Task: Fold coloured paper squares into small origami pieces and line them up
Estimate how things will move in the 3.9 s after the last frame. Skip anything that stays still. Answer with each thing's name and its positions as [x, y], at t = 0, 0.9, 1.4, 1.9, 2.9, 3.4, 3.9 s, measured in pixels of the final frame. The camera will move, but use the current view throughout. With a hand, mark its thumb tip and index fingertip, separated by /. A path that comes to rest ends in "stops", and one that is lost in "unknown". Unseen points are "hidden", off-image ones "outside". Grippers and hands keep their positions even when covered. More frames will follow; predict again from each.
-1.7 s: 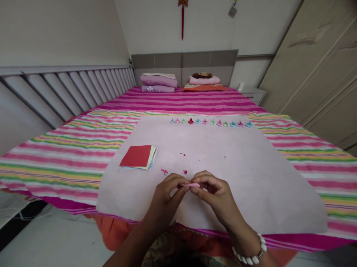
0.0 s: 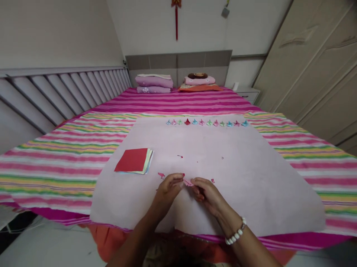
pink origami piece: [188, 182] [188, 168] stops
left hand: [183, 183]/[184, 178] [187, 170]/[187, 170] [185, 170]/[187, 171] [185, 170]/[186, 166] [183, 173]/[189, 171] [183, 173]/[189, 172] [187, 173]/[188, 171]
right hand: [190, 181]/[196, 189] [190, 169]/[189, 169] [192, 171]/[190, 173] [194, 172]/[191, 172] [195, 174]/[191, 173] stops

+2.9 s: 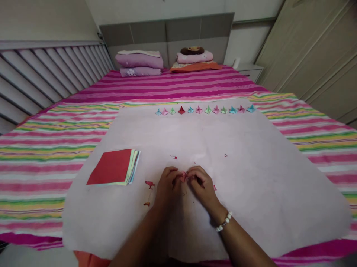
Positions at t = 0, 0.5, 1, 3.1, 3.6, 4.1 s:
pink origami piece: [183, 177] [184, 176] [185, 175] [149, 113] stops
left hand: [177, 179]/[184, 175] [176, 178]/[184, 176] [181, 177]/[183, 175] [151, 115]/[148, 113] [151, 113]/[148, 110] [135, 127]/[136, 126]

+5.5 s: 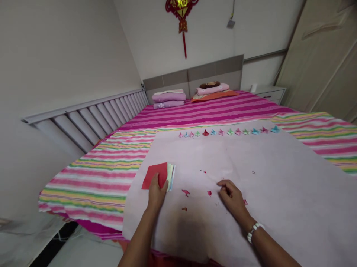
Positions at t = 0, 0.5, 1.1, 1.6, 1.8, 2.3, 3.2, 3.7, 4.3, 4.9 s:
light green paper square: [170, 175] [170, 175] [170, 175] [170, 175] [170, 175] [166, 175] [165, 171] [202, 169] [212, 197] [216, 204]
left hand: [166, 180]/[159, 172] [169, 181]/[164, 176] [168, 191]/[163, 177] [166, 189]/[163, 179] [165, 188]/[163, 180] [163, 184]/[164, 183] [166, 184]/[162, 176] [173, 183]/[170, 173] [202, 196]/[202, 191] [202, 198]/[203, 192]
right hand: [222, 190]/[218, 186] [222, 190]/[218, 186] [222, 190]/[218, 187] [222, 190]/[218, 187] [222, 190]/[218, 188] [192, 182]/[190, 183] [172, 177]/[170, 180] [218, 173]/[222, 179] [229, 197]/[226, 194] [231, 211]/[224, 199]

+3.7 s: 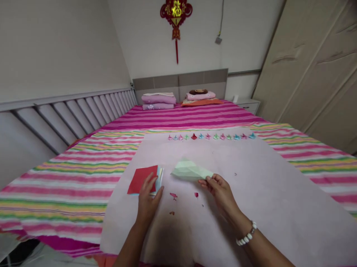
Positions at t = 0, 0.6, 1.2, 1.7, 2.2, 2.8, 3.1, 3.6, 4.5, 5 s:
light green paper square: [191, 172] [204, 202] [209, 210] [209, 219] [209, 206] [205, 224] [203, 217] [209, 209] [207, 207] [207, 222]
left hand: [161, 186]/[158, 177] [190, 199]/[191, 194] [191, 200]/[192, 195] [184, 195]/[183, 185] [200, 225]/[209, 230] [201, 207]/[200, 203] [198, 203]/[196, 201] [191, 201]/[184, 190] [195, 209]/[194, 192] [186, 203]/[187, 190]
right hand: [206, 175]/[209, 181] [216, 198]/[213, 195] [218, 211]/[212, 200] [225, 213]/[212, 210] [218, 198]/[211, 213] [211, 206]/[204, 208] [210, 217]/[206, 210] [218, 210]/[214, 207] [215, 217]/[209, 213] [219, 208]/[220, 208]

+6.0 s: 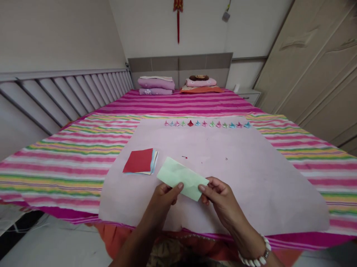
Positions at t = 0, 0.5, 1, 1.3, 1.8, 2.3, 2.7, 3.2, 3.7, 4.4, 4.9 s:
light green paper square: [182, 178] [182, 175] [190, 186] [193, 190] [194, 199] [196, 195] [192, 189] [195, 193] [193, 197] [193, 193] [188, 181]
left hand: [184, 183]/[180, 194] [185, 182]/[189, 185] [195, 195]/[192, 186] [189, 188]/[189, 183] [190, 192]/[190, 183] [187, 191]/[192, 189] [186, 191]/[186, 190] [185, 189]/[182, 187] [189, 191]/[190, 187] [186, 188]/[184, 185] [193, 186]/[192, 182]
right hand: [199, 186]/[200, 186] [199, 185]/[202, 189] [195, 191]/[192, 181] [194, 190]/[189, 184] [197, 185]/[195, 181] [206, 175]/[197, 177] [191, 191]/[190, 183] [204, 172]/[203, 178] [194, 182]/[194, 184] [189, 190]/[190, 187] [193, 188]/[188, 184]

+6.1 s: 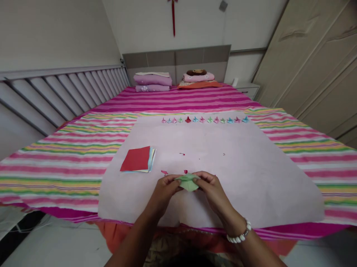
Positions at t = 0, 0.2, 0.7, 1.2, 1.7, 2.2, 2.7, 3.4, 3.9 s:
light green paper square: [189, 182] [188, 177] [188, 180] [180, 176] [187, 181] stops
left hand: [184, 179]/[187, 177] [181, 174]/[186, 175] [188, 183]/[189, 179] [179, 169]/[179, 177] [189, 183]/[185, 167] [186, 187]/[188, 178] [186, 193]/[191, 189] [187, 187]/[185, 185] [185, 181]/[173, 164]
right hand: [193, 179]/[190, 177] [196, 174]/[191, 175] [189, 182]/[192, 186] [184, 194]/[189, 200] [188, 187]/[192, 189] [189, 187]/[192, 188] [190, 188]/[192, 188] [190, 191]/[189, 188] [190, 183]/[197, 189]

